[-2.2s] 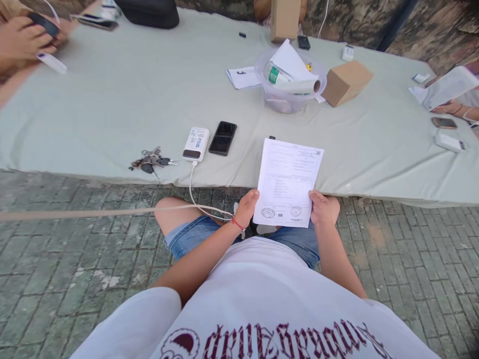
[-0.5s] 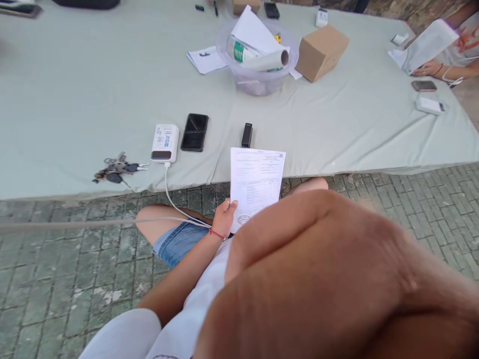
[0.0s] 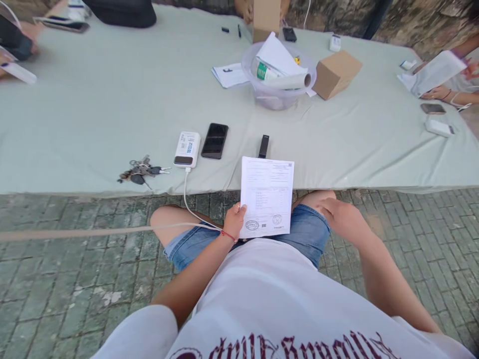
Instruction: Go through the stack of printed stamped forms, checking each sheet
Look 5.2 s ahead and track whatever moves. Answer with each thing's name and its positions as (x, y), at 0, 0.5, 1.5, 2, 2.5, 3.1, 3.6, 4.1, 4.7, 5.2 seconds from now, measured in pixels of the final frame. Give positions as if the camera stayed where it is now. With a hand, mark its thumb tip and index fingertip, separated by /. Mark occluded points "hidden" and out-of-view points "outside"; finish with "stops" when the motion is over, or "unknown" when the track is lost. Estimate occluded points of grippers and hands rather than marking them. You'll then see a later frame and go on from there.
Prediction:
stack of printed stamped forms: (266, 197) (265, 198) (278, 201) (279, 202) (280, 200) (279, 203) (286, 202) (289, 201) stops
left hand: (250, 204)/(251, 204) (249, 202)/(249, 205) (264, 199)/(261, 199) (265, 200)/(262, 201) (265, 199)/(263, 200) (265, 205)/(264, 206) (260, 206)/(262, 210) (263, 212)/(261, 212) (265, 210)/(268, 210) (259, 205)/(264, 207)

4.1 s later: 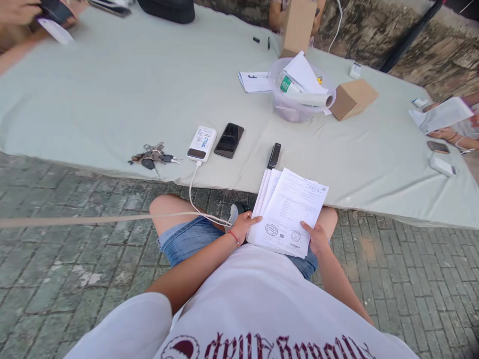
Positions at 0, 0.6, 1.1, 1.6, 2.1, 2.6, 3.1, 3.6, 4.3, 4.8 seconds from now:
stack of printed stamped forms: (290, 211) (293, 211) (293, 209) (298, 208) (294, 208) (296, 208) (293, 209) (299, 207) (291, 208) (281, 208)
right hand: (301, 221)/(302, 214) (306, 219)/(307, 214) (303, 220)/(304, 214) (316, 220)/(321, 214) (306, 220)/(307, 215) (309, 220)/(310, 215) (306, 221)/(306, 215) (316, 220)/(322, 210) (313, 218)/(313, 212) (297, 218)/(299, 216)

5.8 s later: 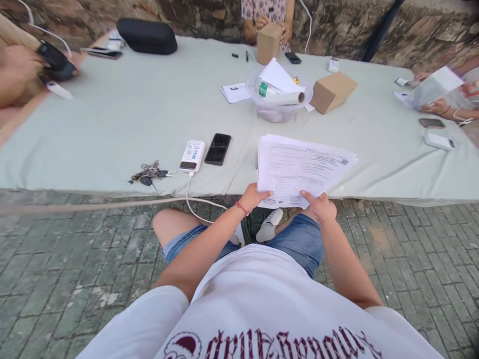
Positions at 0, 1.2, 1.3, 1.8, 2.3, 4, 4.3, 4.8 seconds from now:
stack of printed stamped forms: (299, 172) (288, 164) (290, 172) (284, 204) (279, 204) (280, 198) (275, 201) (275, 202)
left hand: (276, 194)/(273, 187) (267, 176)/(263, 181) (269, 183)/(268, 187) (265, 202)/(266, 203) (259, 199)/(257, 201) (257, 198)/(257, 205) (253, 200)/(256, 205) (253, 201)/(256, 206)
right hand: (302, 192)/(303, 184) (288, 182)/(288, 173) (294, 187)/(292, 180) (306, 204)/(301, 206) (301, 204)/(296, 205) (313, 193)/(309, 194) (284, 175)/(281, 168) (272, 175)/(260, 159)

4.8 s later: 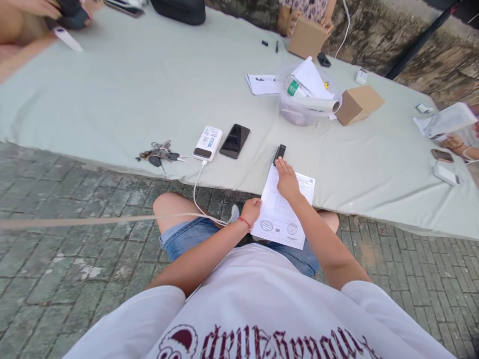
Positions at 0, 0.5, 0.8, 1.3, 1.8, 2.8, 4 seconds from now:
stack of printed stamped forms: (284, 206) (284, 206) (278, 211) (278, 211) (283, 211) (296, 213) (283, 212)
left hand: (261, 201)/(263, 207) (261, 200)/(264, 206) (255, 203)/(258, 210) (252, 209)/(254, 217) (259, 211)/(260, 215) (261, 212)/(263, 215) (266, 222)/(265, 215)
right hand: (284, 178)/(275, 160) (284, 178)/(274, 161) (296, 178)/(294, 166) (304, 217)/(301, 218) (304, 216)/(303, 215) (313, 223)/(316, 217) (302, 219)/(305, 220)

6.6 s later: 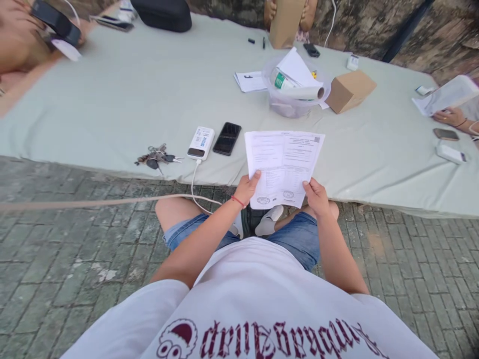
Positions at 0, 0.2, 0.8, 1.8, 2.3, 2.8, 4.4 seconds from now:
stack of printed stamped forms: (281, 170) (290, 152) (291, 161) (284, 196) (285, 195) (284, 194) (283, 200)
left hand: (261, 170)/(267, 171) (262, 157)/(266, 158) (270, 172)/(273, 177) (266, 188)/(268, 190) (267, 189)/(267, 195) (265, 192)/(264, 201) (267, 194)/(267, 201)
right hand: (304, 182)/(297, 180) (306, 175)/(300, 169) (310, 176)/(304, 173) (304, 201)/(299, 201) (304, 201)/(301, 200) (306, 199)/(302, 201) (282, 165)/(278, 160)

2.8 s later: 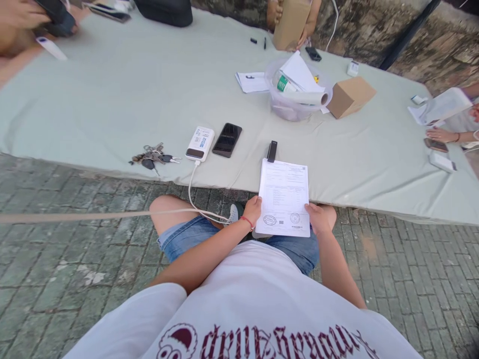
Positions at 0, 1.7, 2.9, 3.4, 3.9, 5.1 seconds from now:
stack of printed stamped forms: (284, 197) (283, 204) hidden (281, 203) (281, 203) (281, 210)
right hand: (305, 203)/(301, 205) (283, 168)/(278, 163) (282, 168)/(271, 154) (282, 172)/(272, 156) (279, 170)/(269, 155) (293, 212)/(294, 208)

